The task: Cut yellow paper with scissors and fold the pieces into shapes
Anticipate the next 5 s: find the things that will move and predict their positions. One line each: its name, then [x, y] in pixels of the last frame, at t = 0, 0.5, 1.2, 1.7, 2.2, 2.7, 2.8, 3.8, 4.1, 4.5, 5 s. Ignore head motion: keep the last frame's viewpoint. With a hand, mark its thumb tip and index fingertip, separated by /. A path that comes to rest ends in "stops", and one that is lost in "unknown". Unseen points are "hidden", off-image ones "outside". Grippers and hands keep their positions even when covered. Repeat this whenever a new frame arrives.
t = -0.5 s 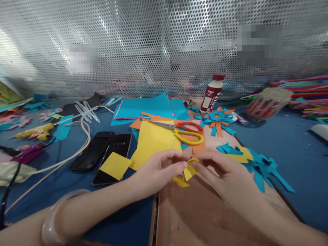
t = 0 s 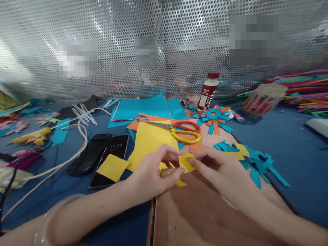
small folded yellow paper: [187, 163] [186, 165] [186, 165] [184, 166] [184, 166] [183, 164] [184, 164] [182, 164] [182, 166] [180, 169] [185, 167]
left hand: [182, 169]/[181, 157] [177, 171]/[184, 168] [179, 170]/[183, 166] [178, 167]/[181, 165] [176, 170]/[183, 165] [179, 167]/[183, 162] [179, 167]/[182, 162] [179, 166]/[181, 164] [179, 168]/[177, 167] [179, 169]/[174, 168] [181, 166]/[180, 164]
right hand: [191, 159]/[190, 163] [193, 166]/[190, 168] [189, 170]/[183, 163] [186, 171]/[185, 166] [189, 170]/[186, 169] [188, 170]/[189, 169] [188, 169]/[189, 169] [188, 169]/[184, 169] [188, 169]/[184, 170] [183, 177]/[181, 166] [186, 170]/[183, 170]

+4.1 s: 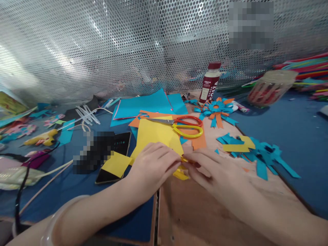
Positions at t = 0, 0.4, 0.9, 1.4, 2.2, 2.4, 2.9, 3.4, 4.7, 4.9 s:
small folded yellow paper: [183, 160] [182, 163] [186, 161] [186, 159] [185, 155] [184, 153] [183, 157] [183, 155] [181, 162] [182, 163]
left hand: [180, 161]/[179, 161] [180, 162]/[176, 162] [182, 160]/[181, 158] [187, 167]/[181, 152] [183, 158]/[180, 153] [181, 155]/[178, 150] [186, 165]/[185, 161] [185, 160]/[180, 156] [190, 170]/[180, 165] [192, 172]/[181, 167]
right hand: [189, 163]/[185, 164] [185, 170]/[182, 160] [187, 164]/[185, 164] [195, 158]/[192, 155] [185, 156]/[185, 153] [185, 154]/[184, 149] [188, 159]/[179, 151] [190, 163]/[194, 170] [195, 163]/[193, 169] [194, 161]/[194, 170]

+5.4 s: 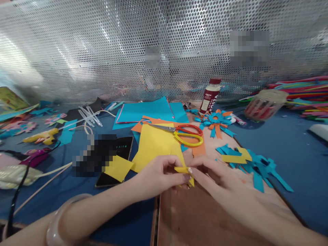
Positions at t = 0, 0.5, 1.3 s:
small folded yellow paper: [184, 172] [188, 176] [190, 187]
left hand: [193, 179]/[184, 177] [187, 168]/[185, 179] [192, 184]/[182, 197]
right hand: [191, 169]/[189, 175] [188, 171]/[190, 184] [192, 186]/[199, 201]

